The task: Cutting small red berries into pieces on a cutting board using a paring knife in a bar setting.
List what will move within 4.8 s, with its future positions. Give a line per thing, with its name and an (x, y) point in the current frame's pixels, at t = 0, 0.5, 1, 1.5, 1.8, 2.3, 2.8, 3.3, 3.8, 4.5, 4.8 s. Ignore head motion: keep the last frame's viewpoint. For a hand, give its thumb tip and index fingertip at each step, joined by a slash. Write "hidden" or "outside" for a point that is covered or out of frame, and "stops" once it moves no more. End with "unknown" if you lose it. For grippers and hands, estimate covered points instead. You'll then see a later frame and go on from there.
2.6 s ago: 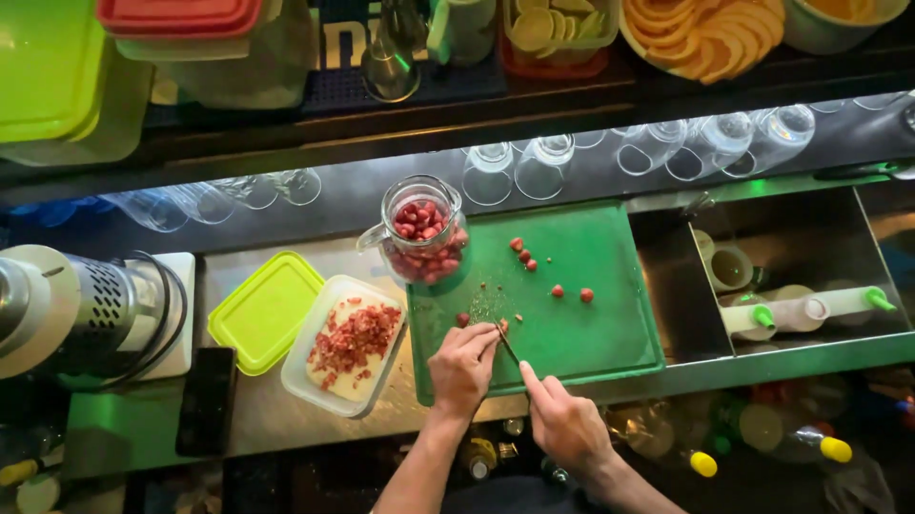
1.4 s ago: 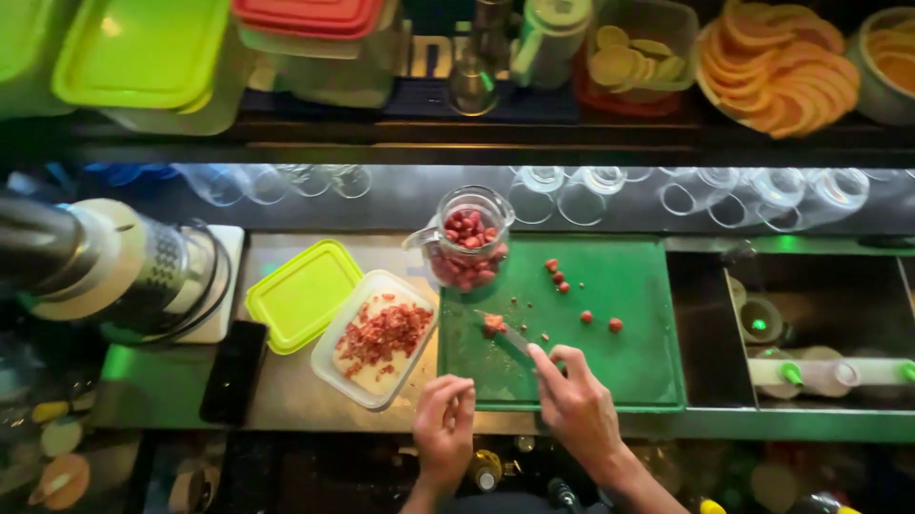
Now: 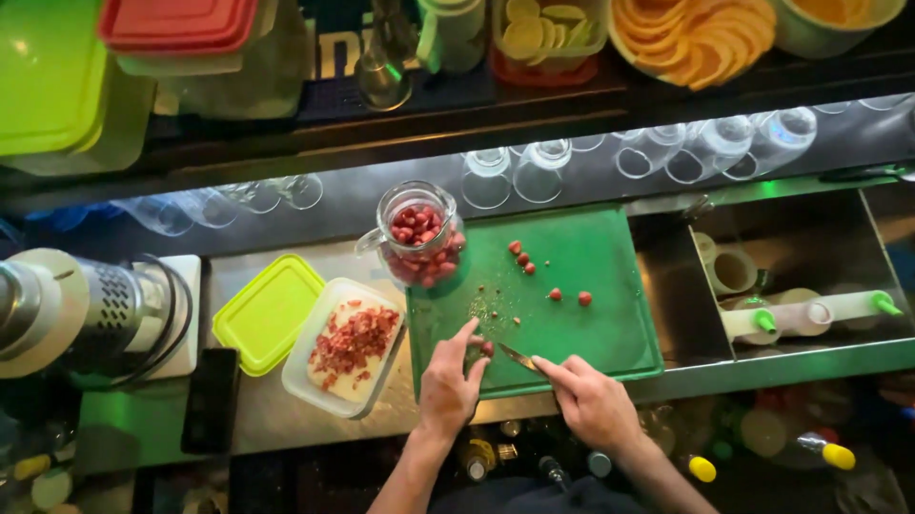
paring knife: (523, 360) (509, 352) (512, 352) (504, 372) (496, 397) (517, 384) (548, 364) (525, 355) (506, 358) stops
left hand: (487, 360)/(474, 320) (489, 355)/(488, 314) (489, 354)/(495, 326) (485, 371)/(487, 344) (438, 415)/(433, 405) (366, 488)/(365, 460) (487, 373)/(466, 357) (484, 354)/(480, 339) (489, 349)/(487, 344) stops
right hand: (554, 382)/(534, 357) (544, 362)/(519, 351) (538, 351)/(517, 349) (547, 380)/(514, 369) (543, 406)/(510, 397) (561, 398)/(531, 380) (582, 382)/(560, 362) (566, 387)/(540, 356) (542, 396)/(516, 361) (553, 388)/(522, 353) (554, 395)/(522, 360)

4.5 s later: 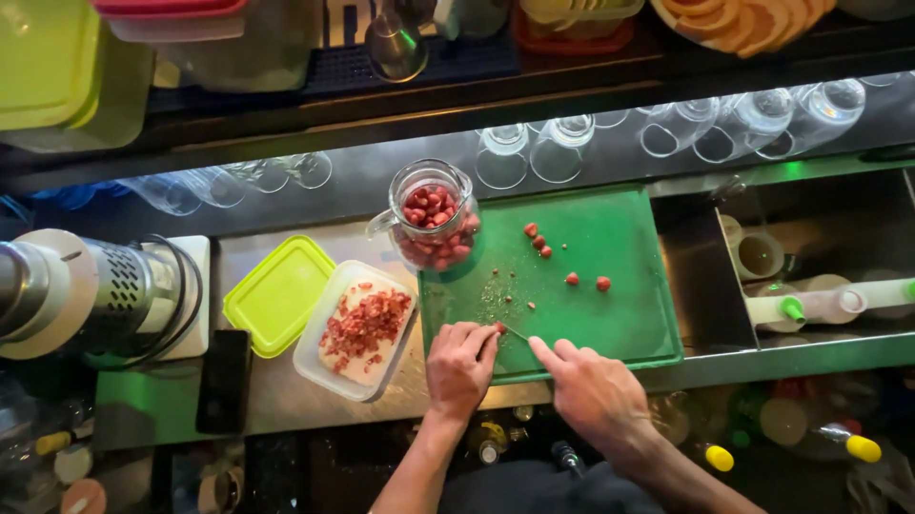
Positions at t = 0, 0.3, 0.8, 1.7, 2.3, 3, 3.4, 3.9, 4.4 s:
paring knife: (522, 337) (522, 343) (531, 344) (519, 343) (512, 339) (509, 339) (530, 378) (525, 317) (465, 313)
small red berry: (499, 328) (499, 329) (503, 329) (505, 325) (501, 324) (504, 325) (499, 327) (510, 306) (438, 301)
left hand: (498, 333)/(495, 328) (496, 334)/(494, 331) (501, 330)/(493, 330) (505, 332)/(500, 322) (502, 331)/(498, 328) (497, 331)/(496, 326) (480, 335)/(478, 327) (467, 333)/(465, 326) (447, 377)/(442, 364)
right hand: (566, 375)/(534, 339) (567, 382)/(533, 345) (576, 385)/(548, 347) (536, 389)/(528, 352) (533, 386)/(521, 346) (531, 381)/(515, 339) (544, 393)/(541, 367) (548, 342)/(535, 322) (487, 334)/(485, 321)

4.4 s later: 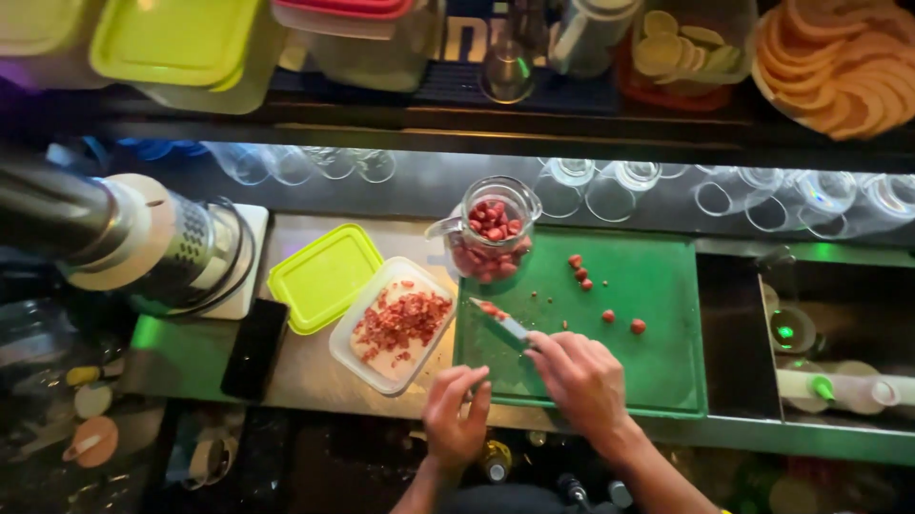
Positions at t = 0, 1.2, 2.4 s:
paring knife: (512, 327) (561, 375) (577, 378)
left hand: (486, 384)/(484, 371) (491, 390)/(497, 376) (476, 402)/(482, 388)
right hand: (530, 351)/(531, 338) (587, 402)/(577, 385) (609, 397)/(596, 390)

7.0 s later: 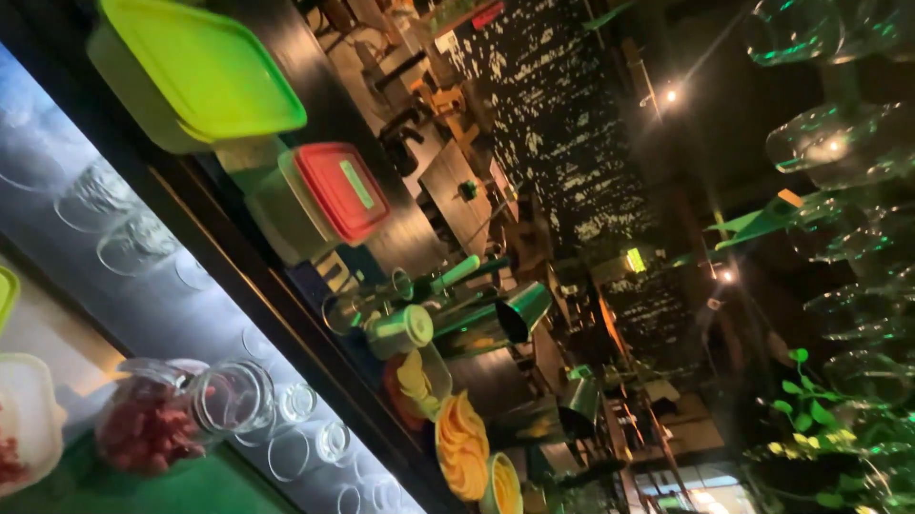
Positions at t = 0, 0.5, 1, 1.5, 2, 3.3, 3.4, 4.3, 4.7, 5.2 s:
left hand: outside/(242, 496) outside outside outside outside stops

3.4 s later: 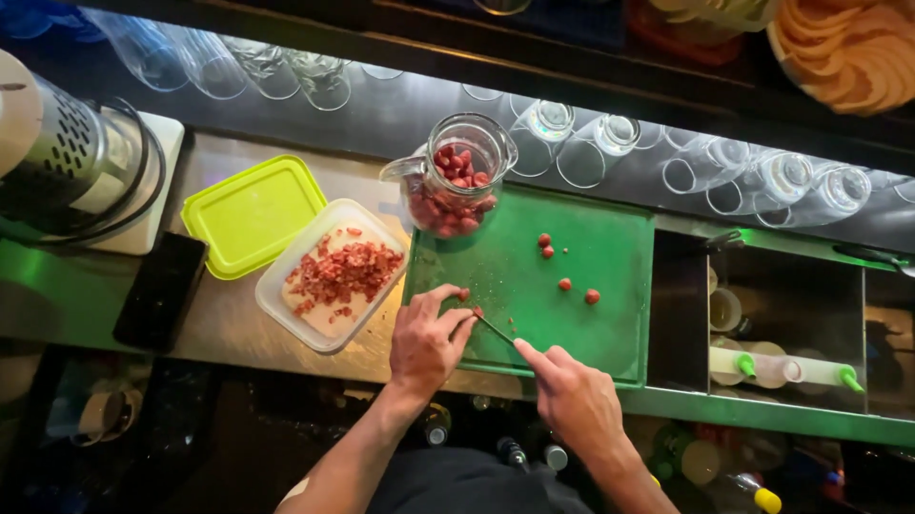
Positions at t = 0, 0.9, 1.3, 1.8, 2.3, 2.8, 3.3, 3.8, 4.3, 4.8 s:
paring knife: (500, 334) (505, 341) (495, 337) (493, 338) (494, 339) (512, 330) (416, 273) (533, 345) (530, 343) (504, 342)
small red berry: (476, 311) (483, 313) (484, 310) (483, 313) (483, 314) (500, 308) (483, 301) (464, 294) (476, 306) (488, 318)
left hand: (475, 318)/(471, 311) (483, 322)/(480, 307) (482, 321)/(480, 310) (478, 319)/(478, 309) (478, 320)/(478, 309) (478, 322)/(473, 311) (459, 315)/(455, 308) (452, 313)/(463, 291) (475, 322)/(477, 309) (479, 325)/(478, 315)
right hand: (541, 376)/(519, 340) (521, 394)/(517, 356) (512, 395)/(506, 353) (511, 393)/(503, 354) (514, 398)/(506, 356) (538, 380)/(521, 346) (444, 295)/(434, 279) (557, 378)/(551, 361) (551, 380)/(546, 358) (536, 385)/(520, 349)

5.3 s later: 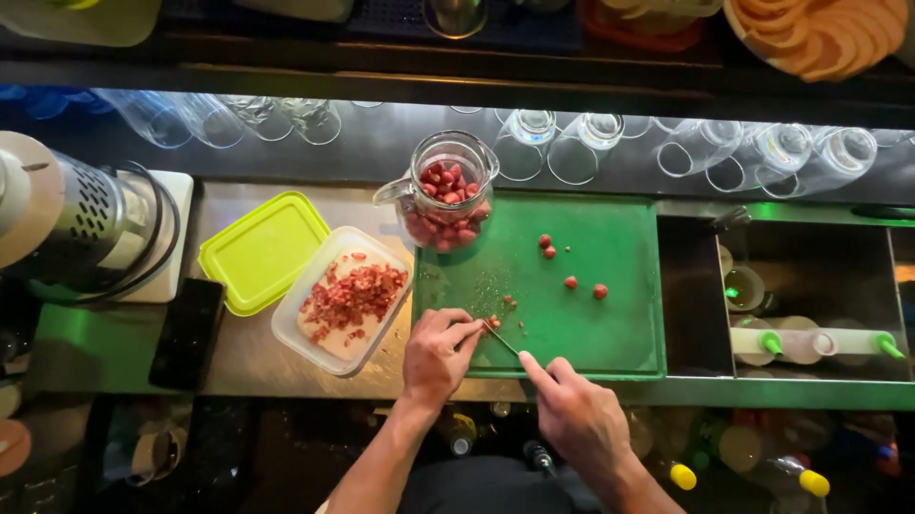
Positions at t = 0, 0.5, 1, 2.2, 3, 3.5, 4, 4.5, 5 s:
paring knife: (508, 344) (514, 342) (532, 363) (505, 351) (504, 338) (507, 341) (499, 318) (423, 321) (510, 335)
small red berry: (490, 323) (488, 324) (493, 325) (495, 321) (496, 322) (492, 323) (477, 300) hidden hidden
left hand: (482, 329)/(481, 320) (482, 332)/(476, 322) (486, 330)/(490, 309) (487, 332)/(485, 322) (488, 333)/(483, 324) (461, 323)/(463, 306) (435, 349)/(440, 337) (406, 376)/(410, 361) (451, 347)/(455, 332)
right hand: (542, 391)/(524, 353) (549, 386)/(530, 348) (569, 409)/(550, 369) (527, 410)/(517, 366) (523, 382)/(518, 347) (532, 383)/(522, 349) (534, 348)/(520, 327) (449, 339)/(442, 340) (537, 371)/(529, 350)

